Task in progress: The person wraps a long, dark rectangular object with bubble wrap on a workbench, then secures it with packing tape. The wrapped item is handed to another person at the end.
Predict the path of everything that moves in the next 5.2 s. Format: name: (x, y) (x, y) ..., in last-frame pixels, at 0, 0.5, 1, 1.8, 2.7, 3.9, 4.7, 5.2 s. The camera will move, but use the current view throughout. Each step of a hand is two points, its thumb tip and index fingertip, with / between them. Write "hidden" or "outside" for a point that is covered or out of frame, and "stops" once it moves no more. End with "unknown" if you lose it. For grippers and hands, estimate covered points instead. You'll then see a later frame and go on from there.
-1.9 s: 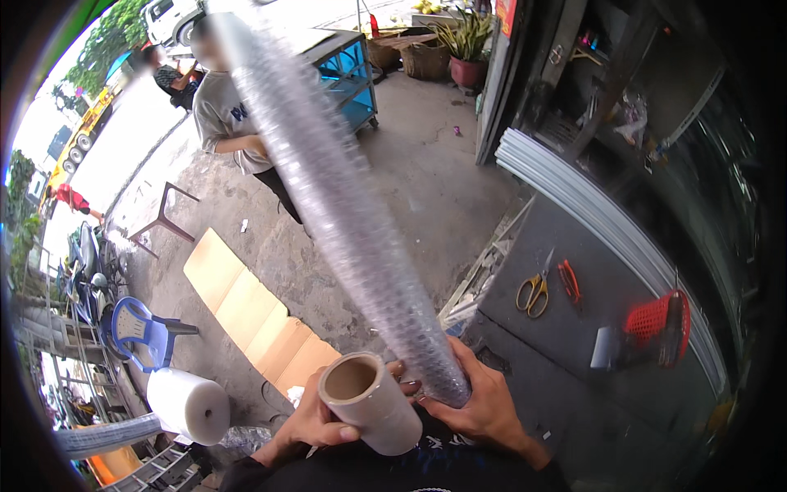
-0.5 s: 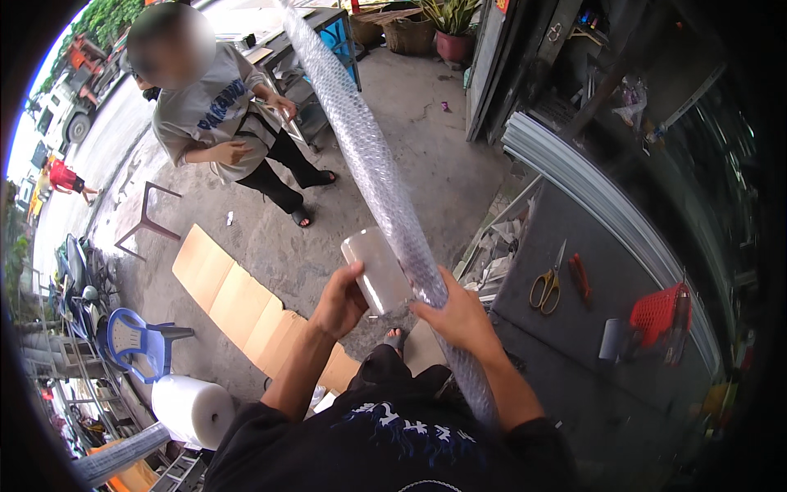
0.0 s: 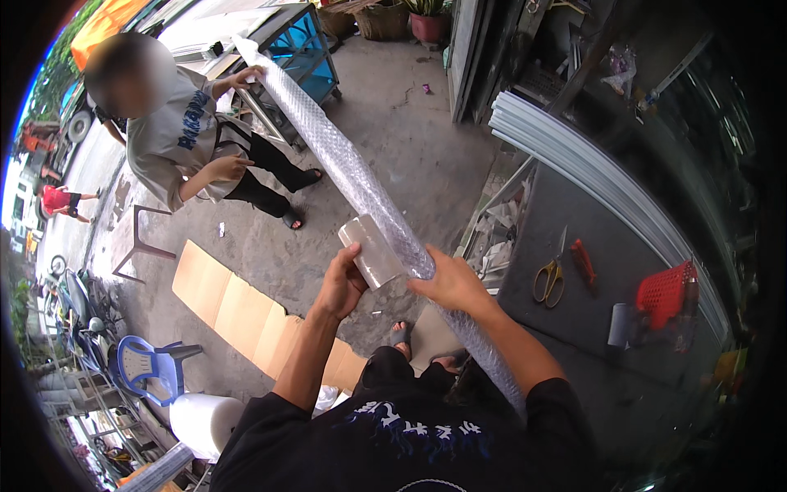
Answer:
long bubble-wrapped package: (396, 231) (436, 253) (500, 309) stops
roll of clear packing tape: (370, 252) (386, 216) (413, 185) (443, 197) (409, 147) hidden hidden hidden
left hand: (351, 242)/(374, 240) (365, 200)/(389, 213) (406, 163)/(401, 190) (388, 218)/(393, 238) (352, 322)/(355, 318) (433, 474)/(453, 471) outside (570, 486)/(576, 479)
right hand: (412, 286)/(429, 251) (415, 256)/(423, 243) (422, 223)/(425, 177) (450, 208)/(442, 204) (452, 300)/(465, 287) (408, 476)/(407, 444) outside/(487, 464) outside/(545, 468)

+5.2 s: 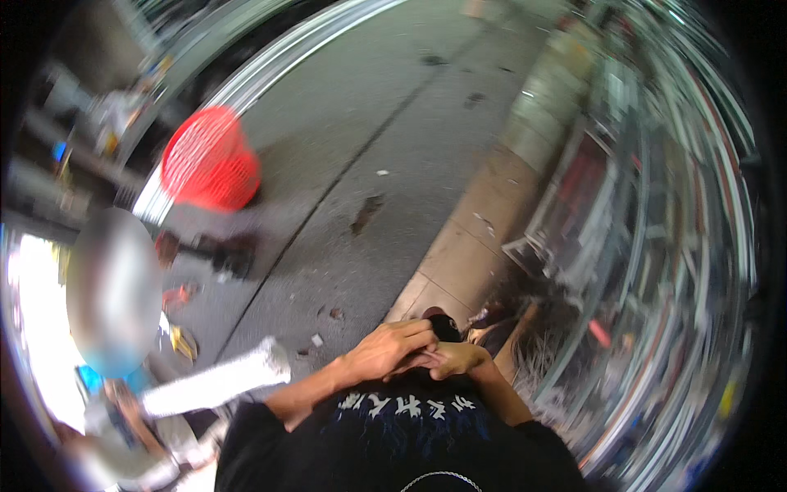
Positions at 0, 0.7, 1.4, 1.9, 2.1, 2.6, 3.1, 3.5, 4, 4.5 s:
left hand: (431, 361)/(429, 345) (509, 272)/(503, 266) (492, 292)/(483, 283) (477, 294)/(467, 284) (476, 293)/(466, 283) (472, 297)/(466, 280) (487, 273)/(480, 261) (482, 265)/(475, 261) (468, 278)/(456, 283) (378, 364)/(366, 368)
right hand: (433, 384)/(394, 375) (511, 297)/(477, 307) (504, 284)/(473, 303) (493, 280)/(456, 300) (488, 282)/(454, 300) (475, 309)/(447, 317) (495, 280)/(459, 289) (497, 262)/(463, 280) (475, 268)/(442, 292) (402, 360)/(387, 362)

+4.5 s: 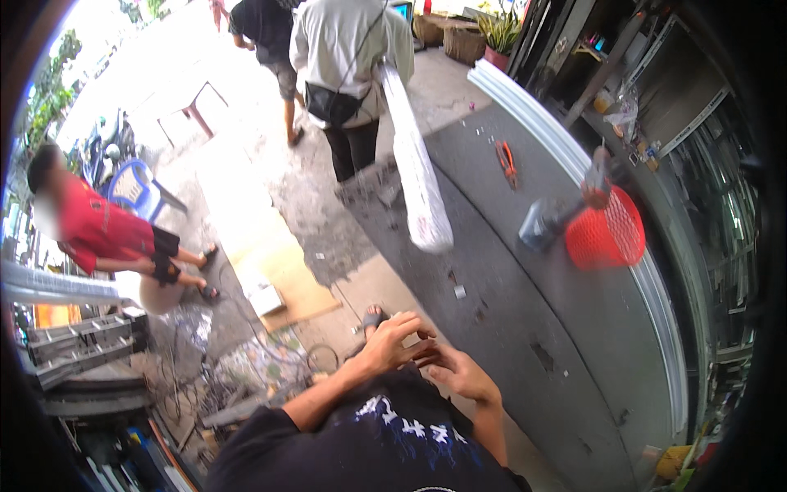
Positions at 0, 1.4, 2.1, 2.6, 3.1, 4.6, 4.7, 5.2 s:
long bubble-wrapped package: (403, 129) (403, 129) (403, 129) (395, 132) (394, 143) (392, 148) stops
left hand: (430, 347)/(431, 336) (399, 269)/(409, 251) (415, 289)/(410, 283) (383, 244)/(389, 240) (380, 239)/(392, 235) (380, 230)/(382, 225) (381, 227)/(384, 225) (380, 225)/(378, 225)
right hand: (430, 371)/(419, 352) (379, 298)/(385, 291) (400, 323)/(390, 313) (392, 246)/(433, 214) (410, 250)/(428, 229) (412, 251)/(421, 247) stops

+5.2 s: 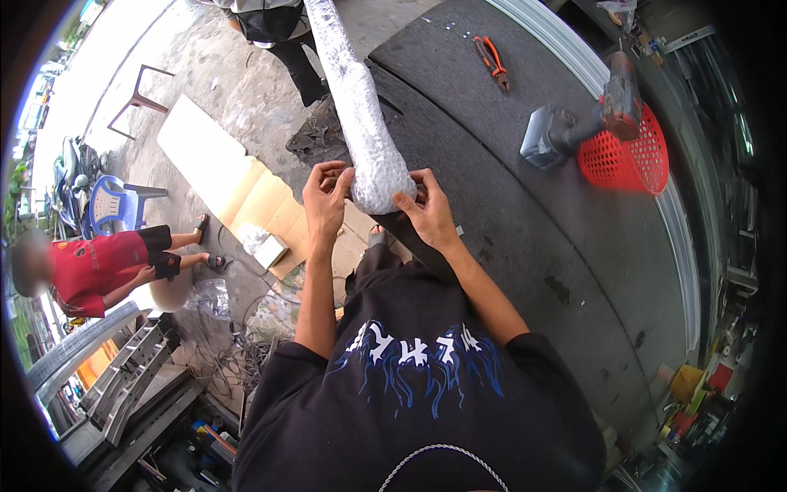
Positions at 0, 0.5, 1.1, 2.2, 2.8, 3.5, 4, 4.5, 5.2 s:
long bubble-wrapped package: (346, 74) (346, 76) (343, 64) (339, 63) (336, 64) (318, 78) (315, 80) (311, 75) (313, 54)
left hand: (347, 170)/(346, 169) (370, 198)/(346, 173) (360, 159)/(360, 160) (351, 161)/(356, 164) (347, 161)/(351, 162) (351, 156)/(352, 159) (352, 156)/(357, 161) (350, 163)/(347, 170) (348, 164)/(346, 170)
right hand: (392, 195)/(404, 181) (400, 187)/(406, 182) (411, 175)/(409, 178) (406, 176)/(410, 178) (404, 186)/(408, 180) (409, 172)/(408, 174) (409, 160)/(411, 171) (408, 160)/(404, 169) (398, 159)/(403, 171)

